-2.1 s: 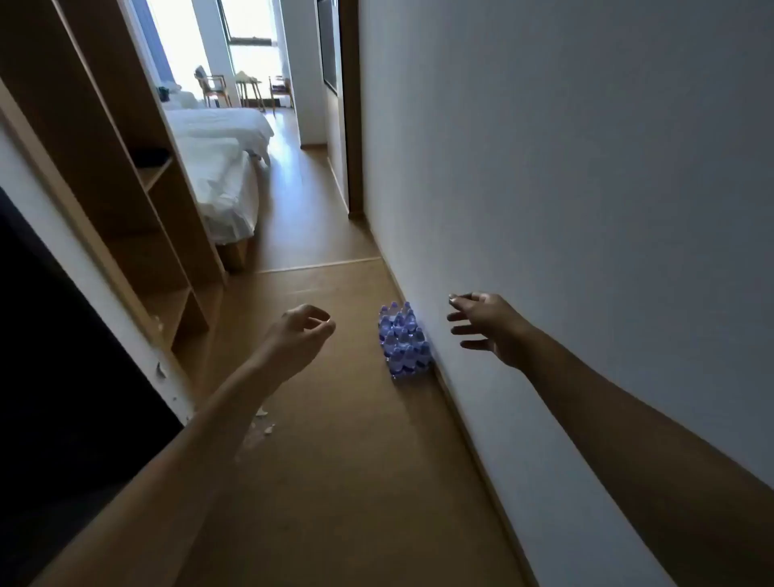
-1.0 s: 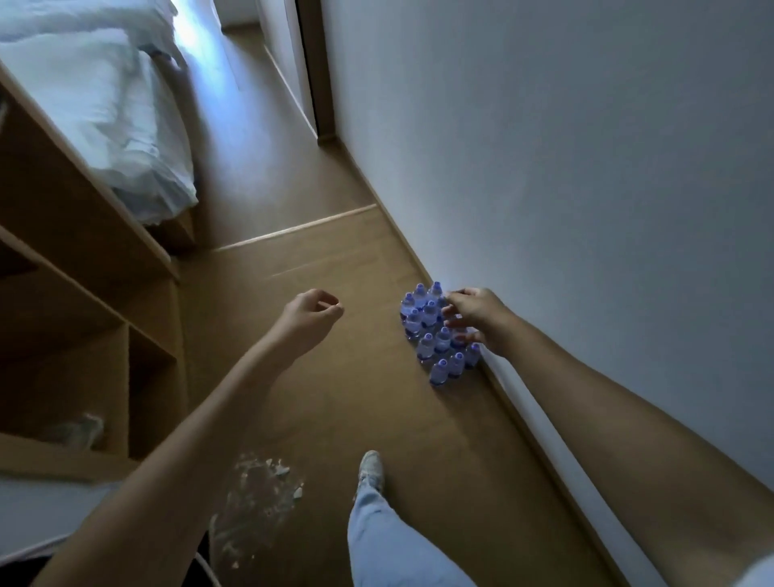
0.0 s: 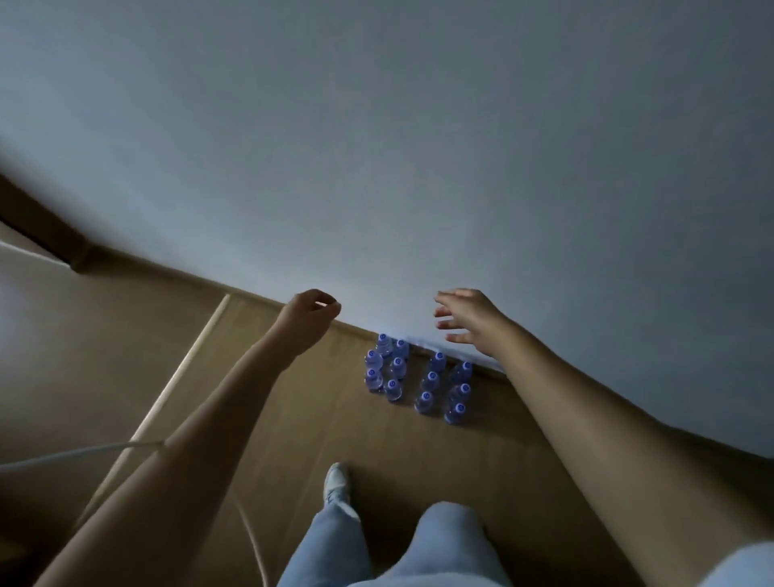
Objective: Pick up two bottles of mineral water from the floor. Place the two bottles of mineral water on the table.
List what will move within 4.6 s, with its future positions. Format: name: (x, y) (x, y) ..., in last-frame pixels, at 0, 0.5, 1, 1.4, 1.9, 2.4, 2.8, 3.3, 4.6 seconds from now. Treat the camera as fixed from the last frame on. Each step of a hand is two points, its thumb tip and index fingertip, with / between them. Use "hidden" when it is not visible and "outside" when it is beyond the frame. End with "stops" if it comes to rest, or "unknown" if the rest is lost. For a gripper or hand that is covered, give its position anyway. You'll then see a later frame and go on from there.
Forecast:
water bottle with blue cap: (373, 380) (373, 380) (373, 380) (373, 380) (372, 379) (371, 381) (352, 354) (290, 257) outside
water bottle with blue cap: (393, 390) (393, 390) (393, 390) (393, 390) (393, 387) (391, 388) (380, 361) (326, 247) outside
left hand: (338, 304)/(338, 306) (348, 269)/(350, 272) (346, 315)/(347, 318) (361, 370)/(358, 359) (371, 385)/(372, 365) (369, 387)/(371, 368) (353, 360)/(354, 342) (287, 243)/(289, 231) outside
right hand: (437, 293)/(436, 300) (429, 283)/(425, 289) (404, 326)/(401, 328) (382, 377)/(394, 373) (380, 383)/(391, 373) (378, 383)/(392, 372) (369, 354)/(377, 345) (304, 224)/(319, 218) outside

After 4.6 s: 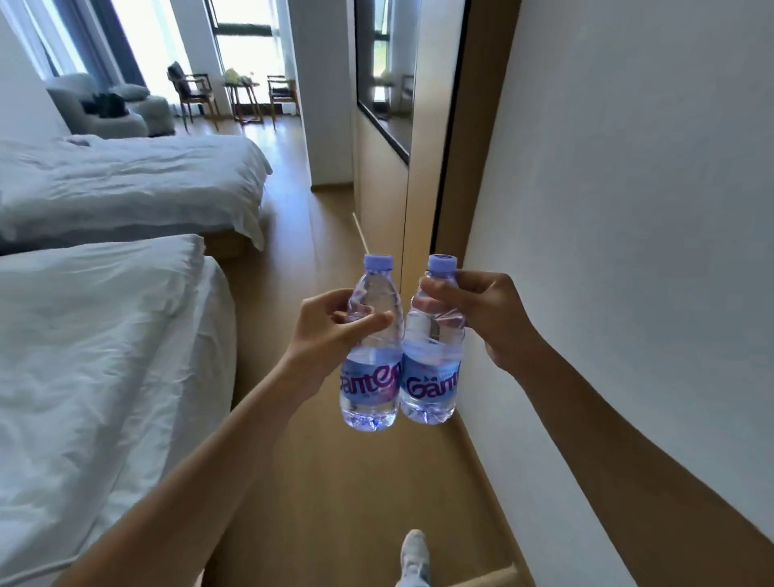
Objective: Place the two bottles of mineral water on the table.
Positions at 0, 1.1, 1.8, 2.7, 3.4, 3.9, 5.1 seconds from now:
water bottle with blue cap: (373, 346) (265, 102) (259, 73) (244, 57) (249, 48) (256, 46) (279, 44)
water bottle with blue cap: (433, 343) (291, 124) (277, 92) (259, 73) (261, 62) (266, 58) (288, 55)
left hand: (388, 319)/(378, 303) (276, 114)/(274, 116) (266, 85)/(264, 81) (250, 67)/(249, 65) (254, 57)/(253, 55) (261, 55)/(259, 53) (285, 51)/(286, 51)
right hand: (427, 283)/(424, 282) (287, 106)/(288, 110) (273, 80)/(273, 82) (256, 65)/(256, 67) (259, 55)/(260, 56) (264, 52)/(264, 53) (290, 51)/(290, 52)

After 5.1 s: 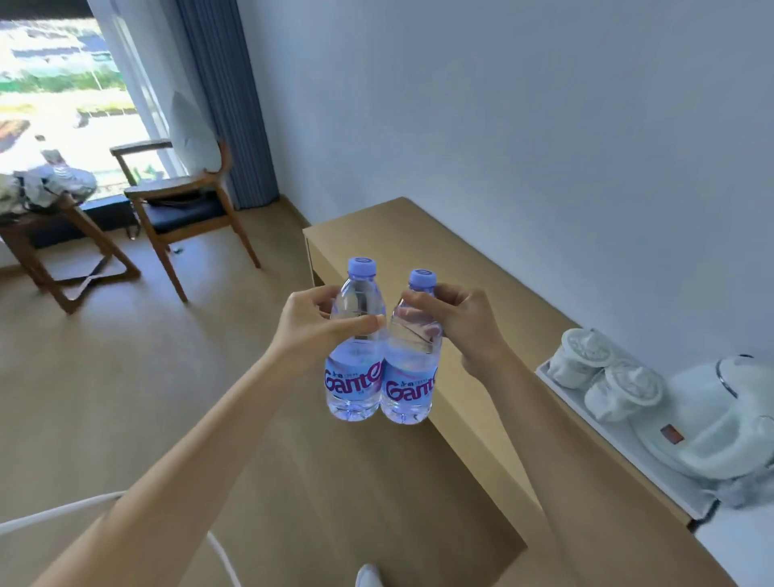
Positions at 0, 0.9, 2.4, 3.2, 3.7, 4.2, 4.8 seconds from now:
water bottle with blue cap: (356, 343) (423, 211) (536, 265) (543, 276) (553, 275) (554, 277) (547, 272)
water bottle with blue cap: (411, 351) (449, 238) (560, 287) (569, 297) (584, 298) (583, 298) (574, 292)
left hand: (385, 321)/(370, 303) (440, 208)/(442, 205) (543, 271)/(554, 254) (522, 305)/(529, 279) (534, 305)/(535, 280) (535, 305)/(535, 284) (504, 279)/(504, 276)
right hand: (404, 295)/(404, 298) (466, 204)/(465, 212) (568, 266)/(576, 267) (530, 311)/(556, 311) (549, 316)/(570, 312) (548, 307)/(569, 311) (515, 280)/(536, 288)

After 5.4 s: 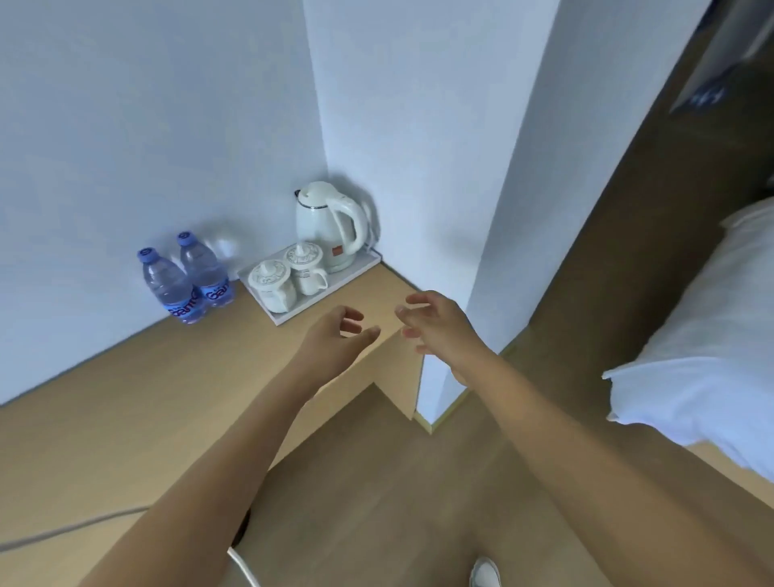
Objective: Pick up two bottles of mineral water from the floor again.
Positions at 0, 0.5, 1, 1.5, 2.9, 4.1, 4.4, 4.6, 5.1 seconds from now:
left hand: (378, 323)/(366, 317) (653, 261)/(632, 259) (718, 185)/(709, 187) (756, 126)/(747, 130) (766, 48)/(768, 44) outside outside outside outside
right hand: (395, 306)/(402, 302) (690, 276)/(687, 272) (752, 195)/(748, 197) outside outside outside outside outside outside

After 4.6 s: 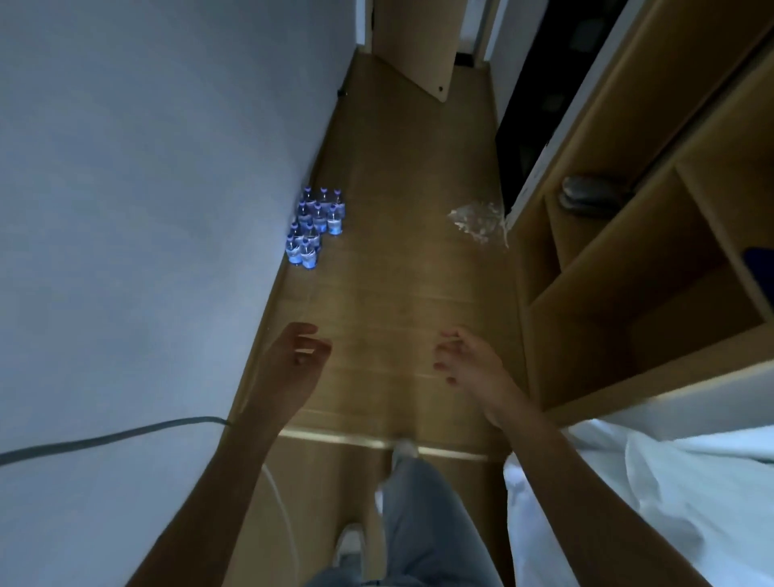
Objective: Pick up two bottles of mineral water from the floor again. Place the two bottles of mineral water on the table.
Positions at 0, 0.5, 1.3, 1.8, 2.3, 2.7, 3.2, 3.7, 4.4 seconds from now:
water bottle with blue cap: (319, 219) (319, 219) (319, 219) (319, 219) (319, 219) (319, 219) (335, 220) (340, 178) (321, 79)
water bottle with blue cap: (335, 218) (335, 218) (335, 218) (335, 218) (335, 218) (335, 218) (341, 212) (340, 173) (304, 80)
left hand: (326, 341)/(321, 329) (368, 125)/(363, 124) (333, 61)/(329, 65) (322, 105)/(321, 113) (327, 175)/(324, 183) (341, 200)/(325, 209) (343, 212)/(330, 214) (344, 167)/(330, 171) (318, 34)/(308, 55)
right hand: (431, 351)/(435, 339) (430, 137)/(431, 134) (363, 59)/(360, 60) (334, 83)/(331, 88) (334, 153)/(332, 156) (336, 193)/(331, 192) (343, 204)/(334, 199) (340, 157)/(332, 151) (301, 27)/(290, 43)

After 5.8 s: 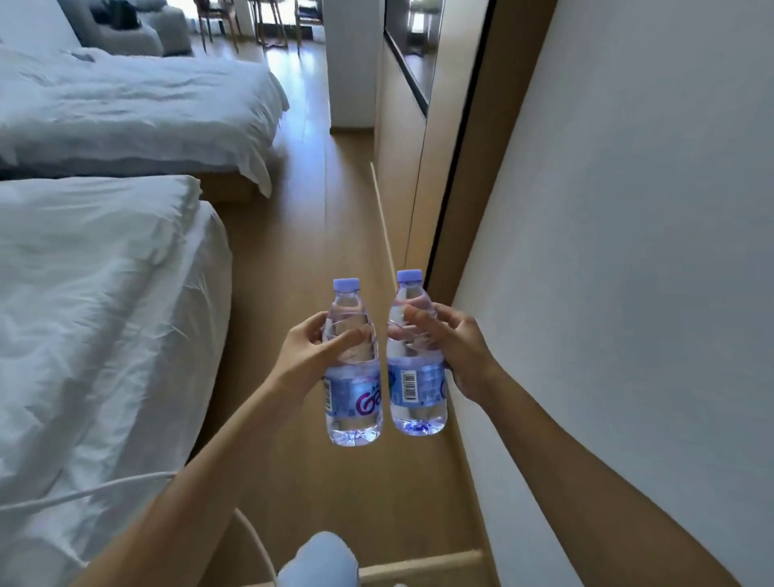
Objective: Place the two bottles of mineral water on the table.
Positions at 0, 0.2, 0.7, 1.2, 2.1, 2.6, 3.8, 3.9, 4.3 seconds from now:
water bottle with blue cap: (351, 366) (318, 273) (272, 131) (272, 61) (271, 12) (269, 0) outside outside outside
water bottle with blue cap: (416, 356) (369, 266) (304, 125) (294, 61) (287, 17) (283, 3) outside outside outside
left hand: (370, 333)/(359, 319) (325, 245)/(322, 243) (274, 113)/(276, 115) (277, 46)/(276, 51) (273, 2)/(274, 6) outside outside outside outside
right hand: (405, 317)/(402, 312) (361, 234)/(360, 237) (300, 103)/(302, 113) (291, 47)/(291, 51) (285, 6)/(286, 12) outside outside outside outside

